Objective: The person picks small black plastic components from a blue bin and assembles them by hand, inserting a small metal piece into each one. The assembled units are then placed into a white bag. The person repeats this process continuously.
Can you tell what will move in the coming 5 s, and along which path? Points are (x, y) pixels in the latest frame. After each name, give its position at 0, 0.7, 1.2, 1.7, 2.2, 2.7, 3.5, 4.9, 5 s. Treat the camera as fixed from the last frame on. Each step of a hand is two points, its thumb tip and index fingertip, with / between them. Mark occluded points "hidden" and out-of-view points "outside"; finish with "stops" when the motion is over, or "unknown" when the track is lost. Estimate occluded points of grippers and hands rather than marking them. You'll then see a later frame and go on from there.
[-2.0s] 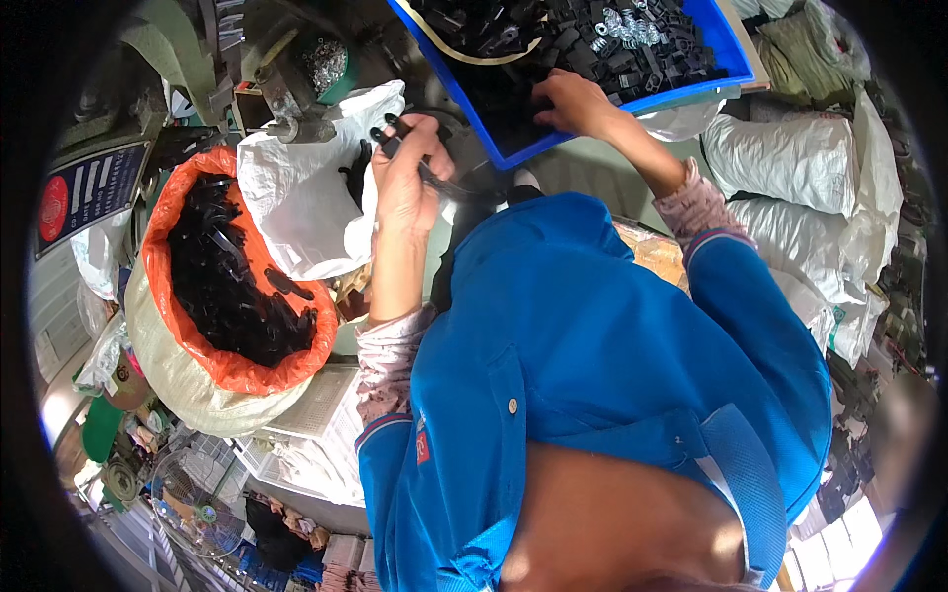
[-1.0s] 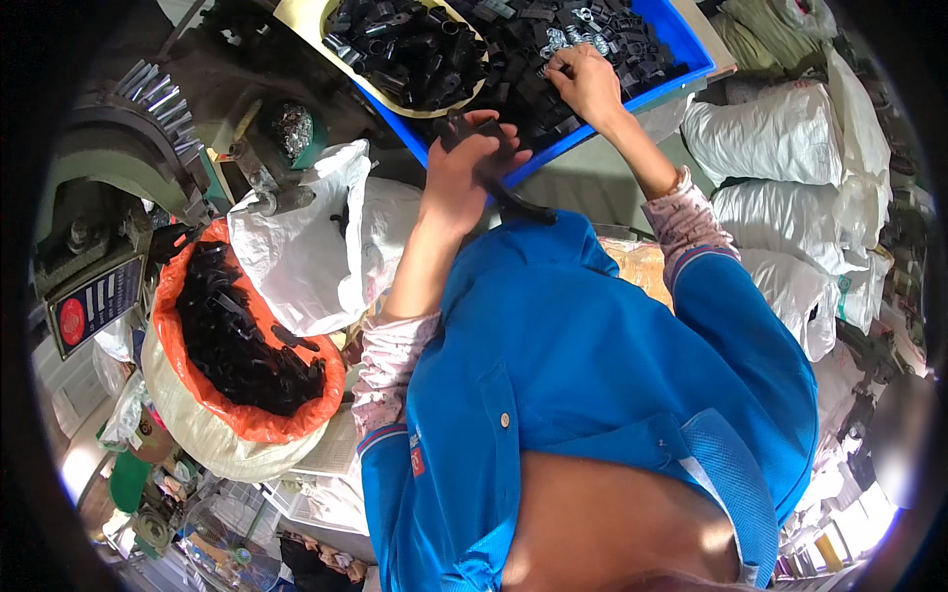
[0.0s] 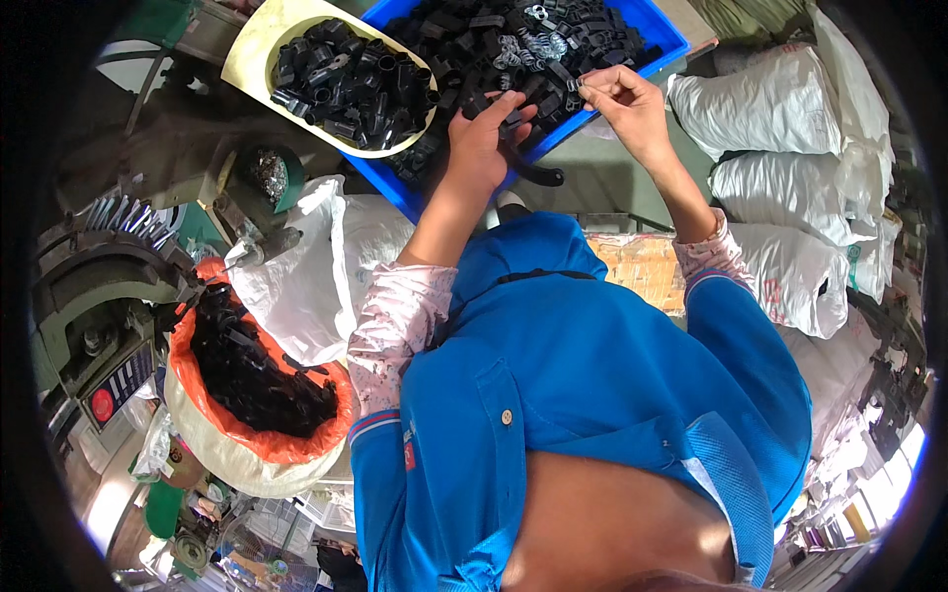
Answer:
curved black plastic lever: (511, 152) (387, 205) (308, 298) (314, 293) (354, 308) (376, 286) (360, 236) (285, 281) (278, 280)
small black plastic insert: hidden hidden (317, 253) (326, 237) (338, 217) (339, 232) (356, 212) hidden hidden
small metal spring: (579, 84) (404, 163) (305, 264) (319, 255) (343, 236) hidden hidden hidden hidden
left hand: (510, 97)/(509, 92) (430, 182)/(406, 161) (319, 264)/(296, 267) (322, 267)/(320, 274) (318, 284)/(326, 272) (362, 273)/(360, 247) (381, 225)/(363, 225) (303, 289)/(287, 275) (296, 290)/(272, 272)
right hand: (582, 90)/(581, 85) (423, 154)/(411, 154) (307, 245)/(286, 228) (334, 233)/(324, 227) (332, 201)/(323, 205) (332, 224)/(331, 217) (365, 225)/(371, 211) (286, 254)/(271, 245) (282, 255)/(267, 249)

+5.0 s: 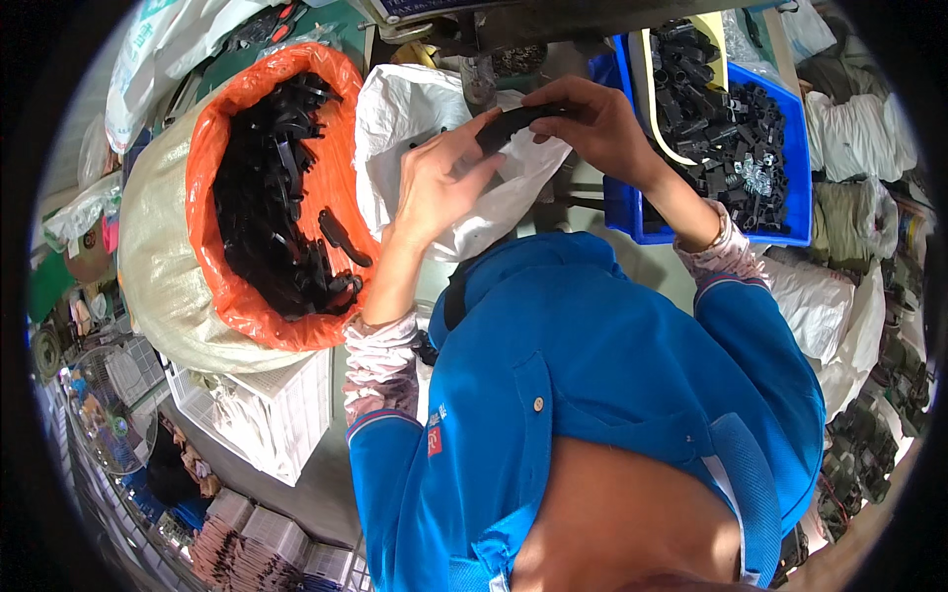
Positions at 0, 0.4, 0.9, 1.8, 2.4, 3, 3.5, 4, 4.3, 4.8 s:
curved black plastic lever: (493, 135) (472, 97) (464, 88) (466, 85) hidden hidden hidden hidden hidden hidden
curved black plastic lever: (341, 237) (341, 237) (341, 237) (341, 237) (318, 237) (482, 193) (631, 186) (675, 207) (684, 193) (643, 185)
small black plastic insert: hidden hidden hidden hidden hidden hidden (690, 167) (686, 213) (692, 202) (667, 192)
black plastic sleeve: (545, 111) (513, 87) (508, 81) (507, 64) hidden hidden hidden hidden hidden hidden
left hand: (493, 161)/(491, 123) (461, 125)/(457, 95) (463, 106)/(462, 75) (466, 117)/(452, 94) (316, 221)/(305, 217) (451, 167)/(457, 143) (637, 190)/(635, 180) (680, 221)/(681, 210) (684, 214)/(687, 188) (655, 204)/(648, 175)
right hand: (537, 123)/(526, 103) (508, 99)/(499, 75) (501, 87)/(499, 70) (525, 63)/(514, 46) (500, 65)/(491, 65) (457, 83)/(460, 86) (682, 178)/(688, 178) (702, 218)/(699, 212) (720, 175)/(721, 176) (681, 192)/(675, 177)

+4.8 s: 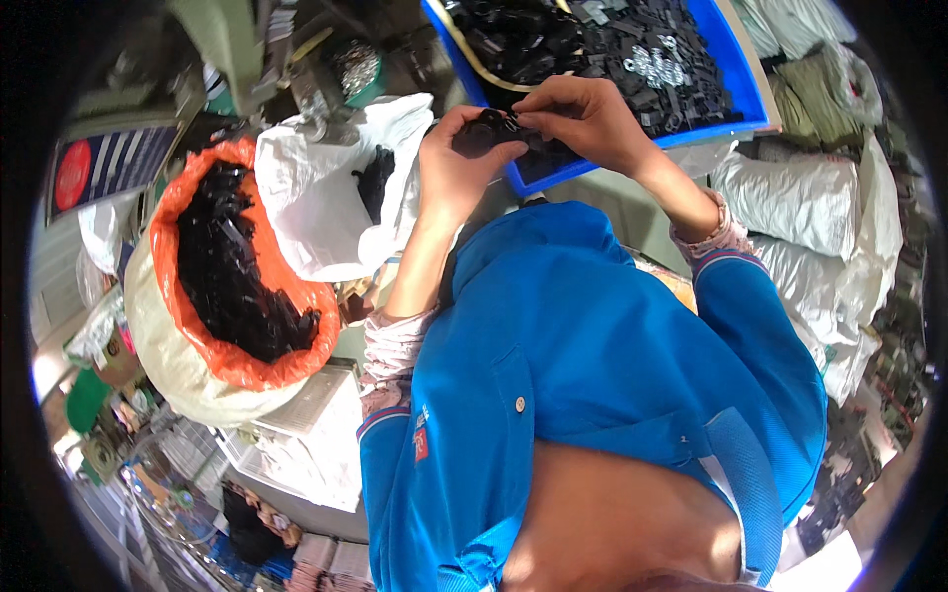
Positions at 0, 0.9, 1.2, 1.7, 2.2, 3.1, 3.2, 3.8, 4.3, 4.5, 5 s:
curved black plastic lever: (477, 138) (349, 227) (345, 219) (386, 231) (413, 225) (426, 173) (427, 169) (400, 157) (352, 173) (332, 171) (295, 186)
small black plastic insert: (518, 130) (394, 170) (389, 168) (412, 130) (408, 139) (436, 141) (435, 137) hidden hidden hidden hidden
small metal spring: (511, 120) (376, 183) (387, 170) (406, 150) (410, 166) hidden hidden hidden hidden hidden hidden
black plastic sleeve: hidden hidden hidden hidden hidden hidden hidden hidden outside (415, 80) (354, 127)
left hand: (517, 148)/(495, 123) (375, 193)/(368, 192) (375, 189)/(376, 190) (383, 207)/(381, 185) (423, 203)/(420, 173) (453, 169)/(423, 155) (455, 168)/(422, 153) (420, 160)/(409, 171) (379, 169)/(367, 174) (369, 169)/(353, 175) (335, 191)/(321, 192)
right hand: (525, 123)/(515, 110) (407, 166)/(396, 159) (406, 165)/(390, 154) (422, 109)/(401, 114) (413, 122)/(409, 123) (436, 153)/(450, 155) (437, 149)/(453, 152) outside outside (428, 62)/(410, 51) (358, 139)/(341, 125)

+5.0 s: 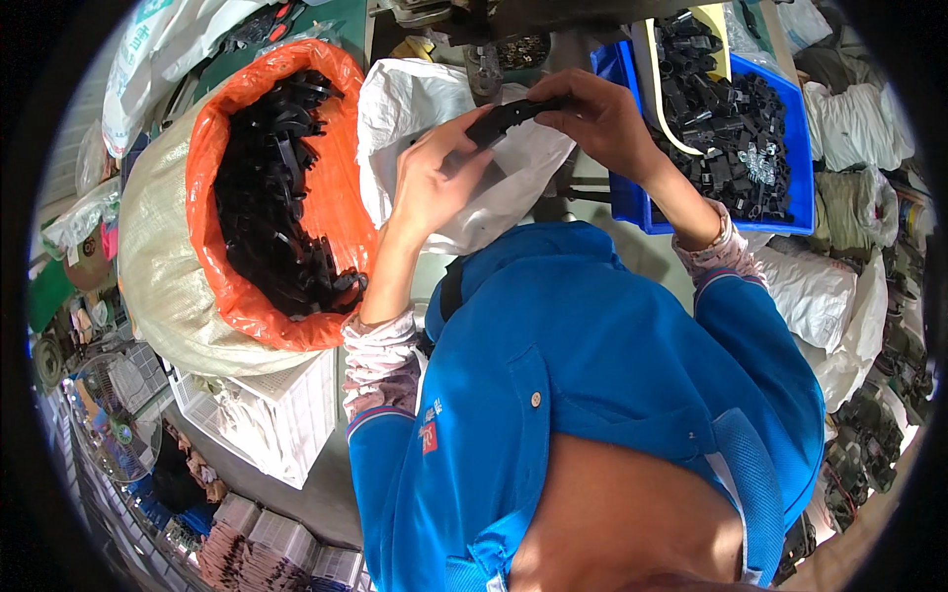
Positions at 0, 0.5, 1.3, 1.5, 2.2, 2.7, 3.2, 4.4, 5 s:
curved black plastic lever: (483, 132) (472, 84) (464, 78) (461, 79) hidden hidden hidden hidden hidden
curved black plastic lever: hidden hidden hidden hidden hidden hidden (321, 175) (670, 194) (678, 203)
black plastic sleeve: (545, 105) (516, 71) (514, 65) (509, 65) hidden hidden hidden hidden hidden
left hand: (483, 156)/(468, 150) (458, 110)/(446, 100) (460, 100)/(446, 92) (454, 102)/(443, 92) (308, 102)/(299, 79) (295, 169)/(298, 151) (304, 219)/(301, 218) (695, 210)/(695, 190) (700, 205)/(696, 192)
right hand: (541, 118)/(531, 96) (518, 88)/(509, 66) (527, 59)/(510, 39) (510, 52)/(502, 29) (539, 59)/(535, 39) (547, 57)/(544, 56) (500, 54)/(490, 53) (715, 208)/(724, 194) (736, 176)/(737, 176)

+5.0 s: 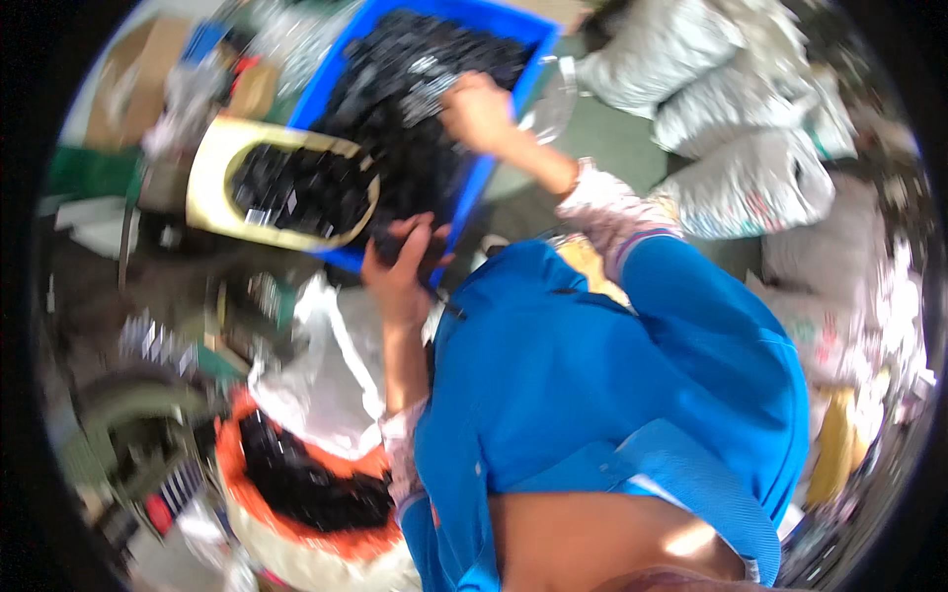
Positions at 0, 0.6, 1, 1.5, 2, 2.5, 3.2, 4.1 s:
curved black plastic lever: (407, 259) (402, 256) (386, 251) (360, 297) (348, 374) (353, 370) (398, 365) (402, 345)
small black plastic insert: hidden hidden (423, 218) (369, 272) (355, 321) (350, 324) (337, 313) (368, 312)
small metal spring: hidden hidden (419, 201) (362, 274) (344, 337) (348, 333) (354, 328) hidden
left hand: (419, 231)/(409, 224) (415, 226)/(401, 206) (418, 241)/(397, 218) (384, 276)/(359, 269) (348, 346)/(341, 349) (352, 347)/(352, 346) (370, 356)/(365, 333) (380, 332)/(376, 314)
right hand: (451, 114)/(452, 111) (435, 117)/(438, 109) (422, 200)/(413, 193) (378, 264)/(369, 262) (363, 315)/(356, 314) (355, 315)/(344, 314) (327, 301)/(323, 302) (354, 304)/(354, 298)

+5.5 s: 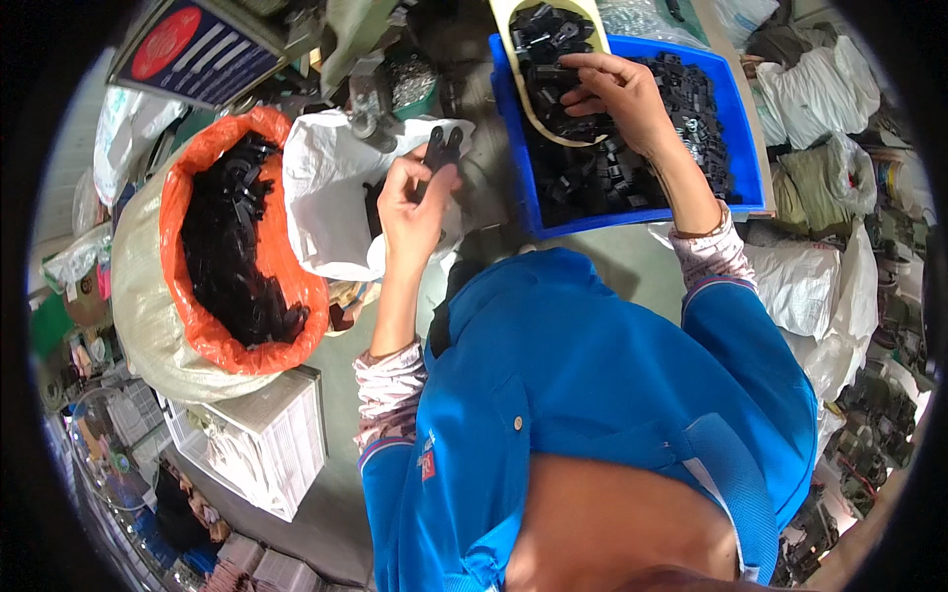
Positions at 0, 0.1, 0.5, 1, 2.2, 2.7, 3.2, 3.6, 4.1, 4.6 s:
curved black plastic lever: (434, 163) (424, 164) (391, 175) (368, 155) (350, 124) (347, 123) (348, 118) hidden hidden hidden
curved black plastic lever: hidden hidden hidden hidden hidden hidden hidden hidden (244, 263) (359, 202)
black plastic sleeve: (560, 77) (528, 90) (427, 136) (403, 125) (387, 105) (383, 108) (377, 98) hidden hidden hidden
left hand: (450, 172)/(429, 185) (439, 171)/(417, 185) (407, 188)/(383, 201) (375, 179)/(357, 182) (347, 140)/(339, 135) (345, 147)/(338, 139) (350, 147)/(339, 128) (245, 218)/(228, 216) (243, 262)/(231, 250) (377, 179)/(368, 184)
right hand: (578, 70)/(559, 61) (555, 80)/(533, 71) (443, 132)/(431, 122) (398, 133)/(388, 124) (386, 113)/(385, 103) (416, 89)/(405, 69) (444, 93)/(435, 78) (420, 85)/(417, 88) (356, 103)/(355, 102) (568, 179)/(570, 169)

